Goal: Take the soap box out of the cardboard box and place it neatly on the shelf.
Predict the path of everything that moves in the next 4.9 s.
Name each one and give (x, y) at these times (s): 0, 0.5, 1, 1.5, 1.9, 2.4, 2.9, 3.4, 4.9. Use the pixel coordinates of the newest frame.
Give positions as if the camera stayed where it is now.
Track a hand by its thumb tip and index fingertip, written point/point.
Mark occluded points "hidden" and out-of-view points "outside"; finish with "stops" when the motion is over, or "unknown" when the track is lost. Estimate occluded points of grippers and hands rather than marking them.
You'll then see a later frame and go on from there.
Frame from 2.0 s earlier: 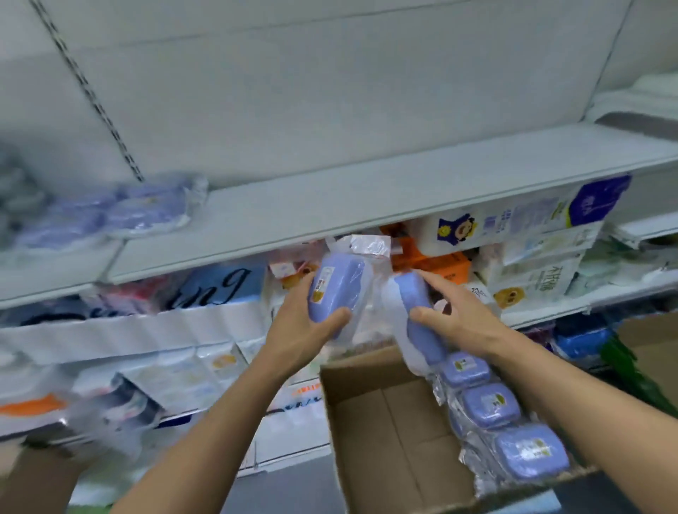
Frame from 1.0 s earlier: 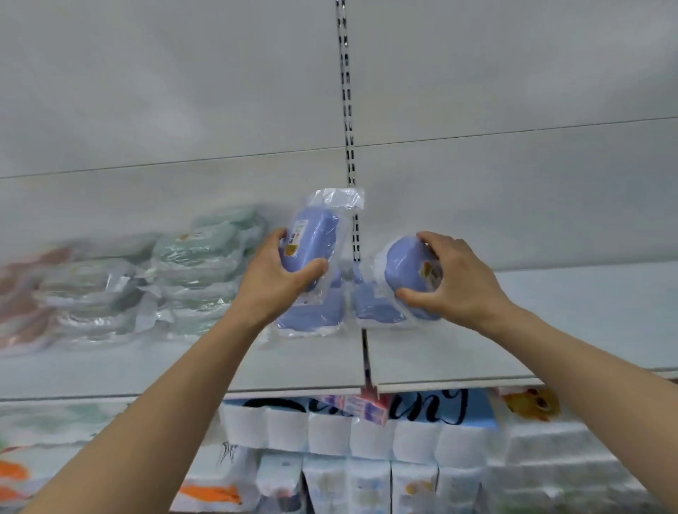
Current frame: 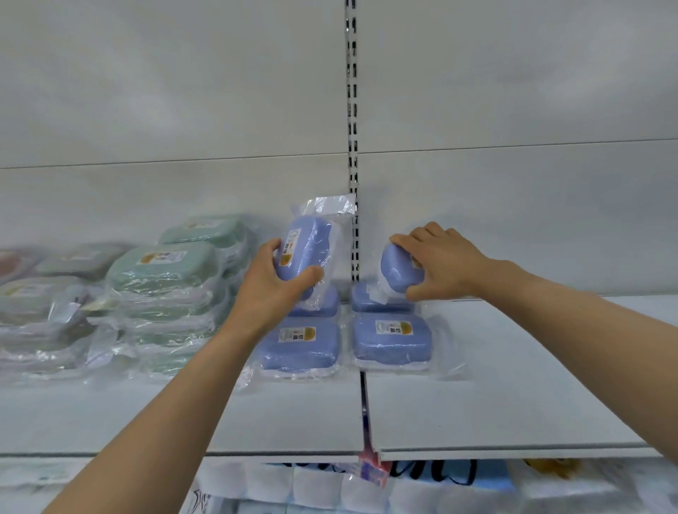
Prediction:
wrapped purple soap box: (306, 250) (298, 251) (309, 248) (323, 244) (309, 277) (310, 284) (299, 279) stops
wrapped purple soap box: (403, 268) (383, 278) (396, 270) (396, 270) (387, 278) stops
left hand: (318, 264)/(283, 236) (307, 262)/(282, 243) (319, 235)/(318, 253) (322, 279)/(321, 208) (309, 299)/(311, 252) (310, 302)/(314, 258) (408, 309)/(388, 268) outside outside
right hand: (406, 288)/(392, 239) (373, 289)/(368, 260) (320, 282)/(324, 250) (357, 216)/(355, 230) (390, 303)/(381, 266) (388, 293)/(374, 263) (473, 312)/(474, 275) outside outside

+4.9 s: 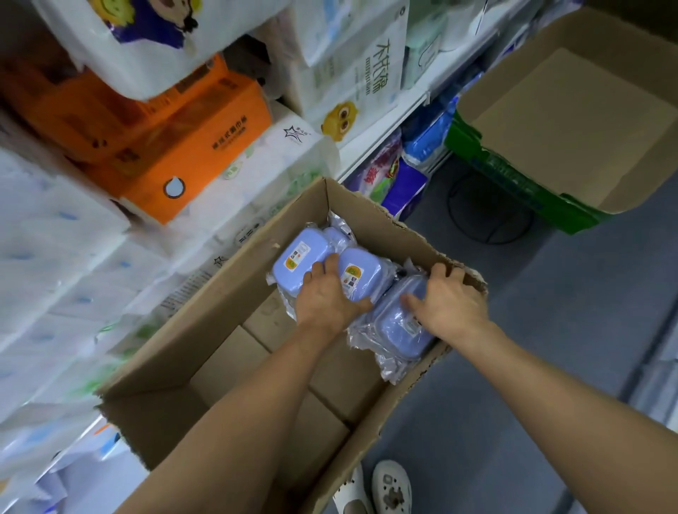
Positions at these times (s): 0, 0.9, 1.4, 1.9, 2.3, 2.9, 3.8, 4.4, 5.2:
wrapped purple soap box: (358, 276) (302, 304) (289, 309) (246, 336) outside hidden hidden hidden hidden
wrapped purple soap box: (411, 316) (380, 300) (382, 317) (337, 312) (62, 446) hidden hidden hidden hidden
left hand: (369, 300)/(333, 254) (316, 314)/(280, 280) (305, 319)/(268, 287) (267, 352)/(225, 304) outside unknown
right hand: (406, 295)/(436, 278) (388, 328)/(394, 265) (403, 298)/(341, 289) (356, 339)/(338, 265) (154, 457)/(131, 267) unknown

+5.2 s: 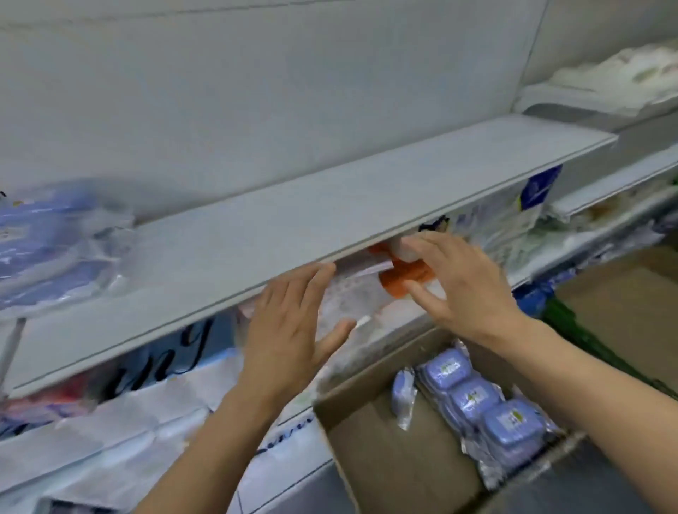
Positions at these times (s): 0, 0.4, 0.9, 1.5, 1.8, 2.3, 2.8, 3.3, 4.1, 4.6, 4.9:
wrapped purple soap box: (403, 394) (403, 394) (404, 386) (432, 391) (412, 345) (339, 295) (44, 235) outside outside outside outside
wrapped purple soap box: (513, 422) (513, 422) (502, 427) (465, 371) (451, 332) (417, 260) (244, 207) (99, 169) (4, 191) outside outside
left hand: (350, 314)/(330, 267) (443, 392)/(430, 367) (418, 393)/(395, 387) (425, 377)/(417, 380) (429, 373)/(401, 328) (372, 302)/(320, 255) (100, 269)/(13, 177) outside outside outside (224, 222)/(195, 164)
right hand: (407, 280)/(405, 241) (519, 404)/(509, 373) (515, 439)/(495, 397) (468, 398)/(474, 356) (448, 357)/(448, 318) (420, 284)/(412, 250) (232, 239)/(239, 166) (97, 196)/(100, 146) (3, 206)/outside (35, 162)/(38, 123) (269, 217)/(276, 163)

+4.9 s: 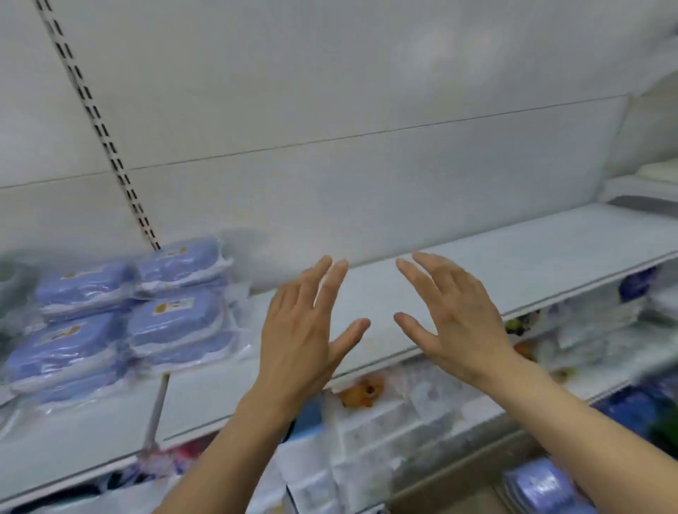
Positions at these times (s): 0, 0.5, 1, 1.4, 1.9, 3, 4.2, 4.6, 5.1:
wrapped purple soap box: (540, 485) (540, 485) (550, 487) (546, 487) (523, 472) (188, 322) (17, 306) (14, 293) (45, 317)
wrapped purple soap box: outside outside outside outside outside (305, 321) (119, 310) (140, 309) (144, 295)
left hand: (365, 316)/(342, 265) (617, 474)/(579, 418) (562, 511)/(542, 472) (561, 513)/(540, 458) (555, 503)/(512, 445) (189, 340)/(147, 303) (20, 342)/outside (22, 331)/(3, 248) (51, 341)/(61, 296)
right hand: (398, 312)/(403, 264) (666, 481)/(654, 442) outside/(594, 513) outside/(574, 508) outside/(629, 495) (309, 352)/(308, 299) (27, 318)/(43, 264) (141, 341)/(145, 269) (155, 315)/(152, 272)

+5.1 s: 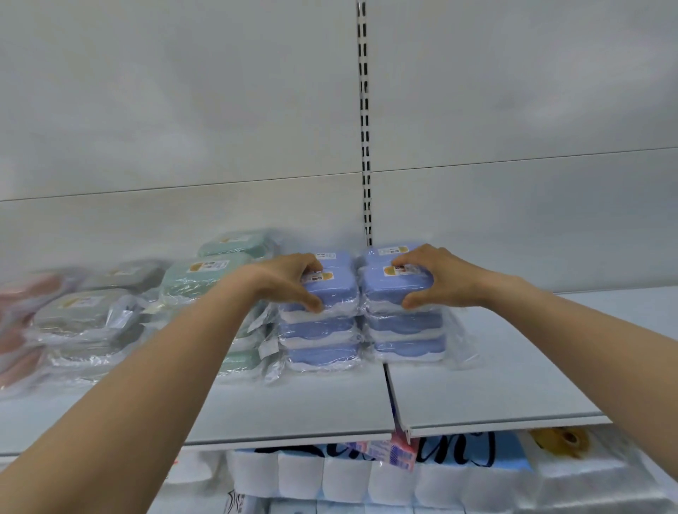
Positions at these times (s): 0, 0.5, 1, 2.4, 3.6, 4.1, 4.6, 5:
wrapped purple soap box: hidden hidden hidden outside outside outside (375, 242) (278, 202)
wrapped purple soap box: hidden hidden hidden outside outside outside (477, 230) (390, 230)
left hand: (321, 310)/(319, 273) (315, 303)/(322, 269) (436, 311)/(406, 266) outside outside outside (404, 251)/(326, 228) (291, 203)/(253, 189)
right hand: (402, 304)/(392, 264) (396, 303)/(385, 267) (479, 298)/(477, 262) outside outside outside (483, 262)/(494, 213) (390, 244)/(385, 212)

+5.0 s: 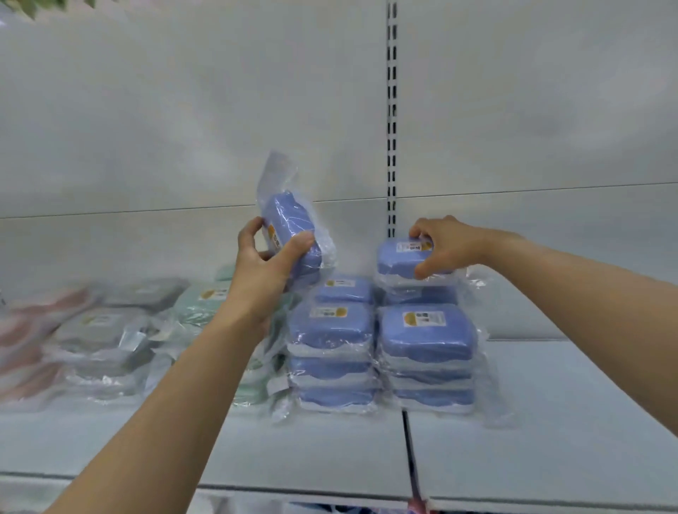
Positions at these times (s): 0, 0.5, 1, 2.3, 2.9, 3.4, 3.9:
wrapped purple soap box: (293, 233) (315, 229) (342, 230) (335, 273) hidden hidden hidden
wrapped purple soap box: (415, 261) (415, 280) (415, 280) (415, 280) hidden hidden hidden
left hand: (307, 233)/(270, 216) (322, 213)/(300, 226) (347, 270)/(335, 191) (438, 264)/(416, 225) outside outside outside
right hand: (415, 277)/(410, 241) (340, 279)/(331, 233) (357, 212)/(354, 229) (501, 274)/(496, 250) outside outside outside

